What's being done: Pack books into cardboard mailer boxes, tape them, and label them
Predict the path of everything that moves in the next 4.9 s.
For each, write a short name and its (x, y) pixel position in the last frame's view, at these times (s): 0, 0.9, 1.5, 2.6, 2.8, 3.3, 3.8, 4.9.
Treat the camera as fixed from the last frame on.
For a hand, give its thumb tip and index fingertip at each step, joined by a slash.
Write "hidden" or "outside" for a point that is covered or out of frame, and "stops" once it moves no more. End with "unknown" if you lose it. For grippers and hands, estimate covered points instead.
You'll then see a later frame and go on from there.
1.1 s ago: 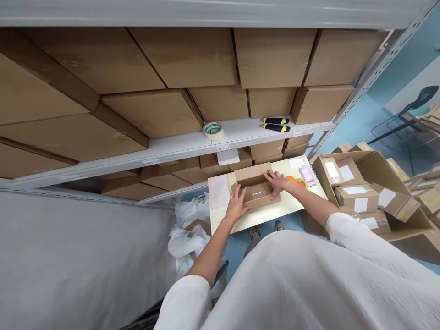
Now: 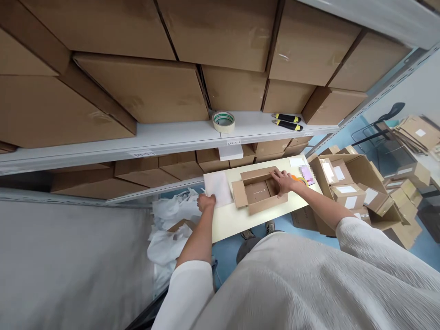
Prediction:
white wrapped book: (217, 188) hidden hidden (267, 187) (270, 190) (270, 190) (270, 190) hidden
right hand: (277, 200)/(269, 172) (276, 200)/(269, 172) (276, 200)/(269, 172) (278, 197)/(275, 167) (278, 196)/(275, 167) (289, 175)/(286, 168) (281, 180)/(281, 175) (278, 182)/(277, 178)

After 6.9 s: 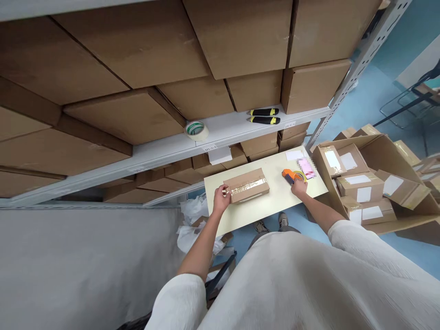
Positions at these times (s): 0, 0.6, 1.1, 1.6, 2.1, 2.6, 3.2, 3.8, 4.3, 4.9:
orange and blue tape dispenser: (293, 177) (260, 174) (240, 179) (237, 182) (240, 182) (242, 181) (242, 183) (234, 186) (239, 186) (239, 184)
left hand: (229, 192)/(228, 186) (230, 191)/(228, 186) (231, 191)/(229, 186) (230, 192)/(230, 187) (230, 192)/(229, 187) (225, 191)/(226, 187) (230, 188)/(232, 188) (219, 191)/(219, 194) (210, 196)/(211, 199) (222, 193)/(223, 196)
right hand: (291, 184)/(293, 180) (268, 180)/(266, 177) (251, 179)/(248, 178) (247, 191)/(248, 180) (253, 187)/(246, 178) (255, 187)/(251, 179) (255, 187)/(250, 180) (250, 191)/(245, 182) (254, 188)/(248, 181) (255, 184)/(248, 178)

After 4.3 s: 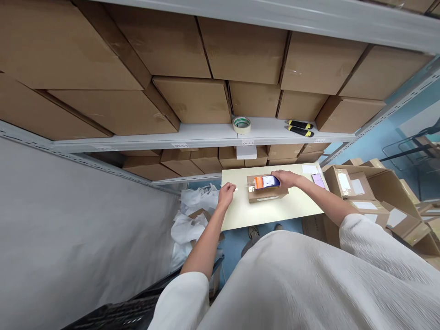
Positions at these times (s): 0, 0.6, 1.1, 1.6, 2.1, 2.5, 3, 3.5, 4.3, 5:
orange and blue tape dispenser: (267, 182) (266, 181) (265, 182) (265, 182) (273, 182) (287, 179) (301, 180) (297, 180) (304, 178) (290, 180)
left hand: (234, 186)/(234, 190) (241, 187)/(242, 190) (244, 188)/(244, 187) (257, 194)/(252, 177) stops
right hand: (278, 188)/(274, 181) (279, 185)/(273, 178) (279, 185)/(273, 178) (277, 186)/(272, 178) (287, 185)/(279, 179) (302, 182)/(292, 177) (314, 182)/(305, 177) (309, 182)/(300, 176) (315, 181)/(307, 175) (299, 182)/(292, 177)

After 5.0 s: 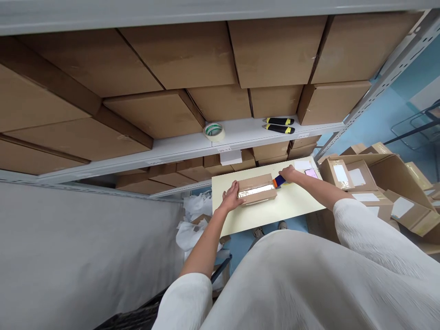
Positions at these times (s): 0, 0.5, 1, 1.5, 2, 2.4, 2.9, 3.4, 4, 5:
orange and blue tape dispenser: (280, 181) (284, 178) (275, 164) (243, 133) (241, 132) (243, 128) stops
left hand: (244, 200)/(239, 181) (244, 200)/(239, 181) (245, 200)/(240, 181) (246, 201)/(240, 181) (245, 201)/(240, 182) (245, 201)/(245, 184) (248, 201)/(247, 188) (259, 190)/(262, 181) (296, 179)/(297, 174) (303, 164)/(302, 160)
right hand: (289, 181)/(283, 177) (289, 186)/(288, 180) (282, 166)/(281, 164) (250, 138)/(246, 129) (250, 138)/(246, 125) (251, 192)/(247, 183) (262, 201)/(262, 185) (289, 183)/(288, 177) (308, 169)/(308, 165) (308, 160)/(306, 157)

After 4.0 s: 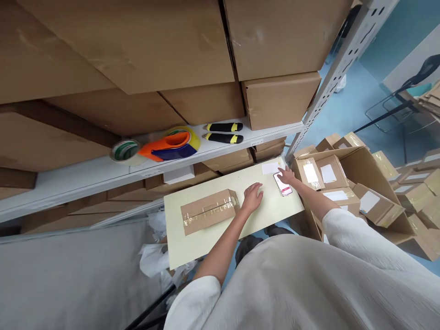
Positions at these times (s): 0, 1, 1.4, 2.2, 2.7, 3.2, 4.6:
white shipping label: (270, 168) (269, 165) (270, 163) (266, 167) (247, 169) (240, 179) (210, 211)
left hand: (260, 192)/(263, 186) (269, 172)/(269, 167) (269, 169)/(268, 165) (252, 172)/(257, 170) (243, 174)/(244, 170) (231, 182)/(226, 175) (196, 223)/(197, 217)
right hand: (278, 175)/(279, 169) (276, 166)/(274, 162) (271, 167)/(270, 163) (281, 167)/(275, 165) (281, 173)/(278, 169) (252, 181)/(252, 180) (224, 205)/(221, 201)

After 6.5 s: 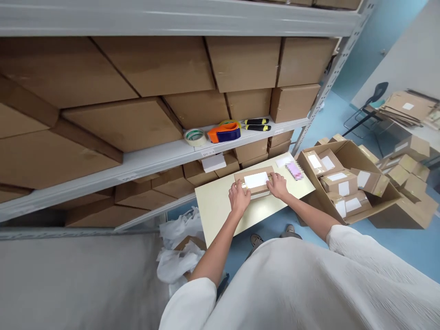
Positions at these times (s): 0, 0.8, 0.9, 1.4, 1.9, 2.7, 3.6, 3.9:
small cardboard mailer box: (256, 182) (317, 181) (323, 181) (335, 168) (351, 153) (351, 153) (351, 153) hidden
white shipping label: (256, 180) (316, 179) (322, 179) (335, 169) (356, 149) (356, 149) (356, 149) hidden
left hand: (248, 189)/(240, 179) (317, 183)/(315, 173) (323, 182)/(322, 173) (333, 168)/(338, 160) (336, 155)/(342, 149) (330, 170)/(334, 164) (268, 209)/(268, 197) (234, 237)/(231, 224)
right hand: (268, 181)/(270, 174) (340, 185)/(340, 179) (346, 186)/(347, 180) (358, 180)/(358, 173) (351, 172)/(350, 166) (343, 176)/(340, 171) (282, 198)/(275, 196) (246, 219)/(239, 220)

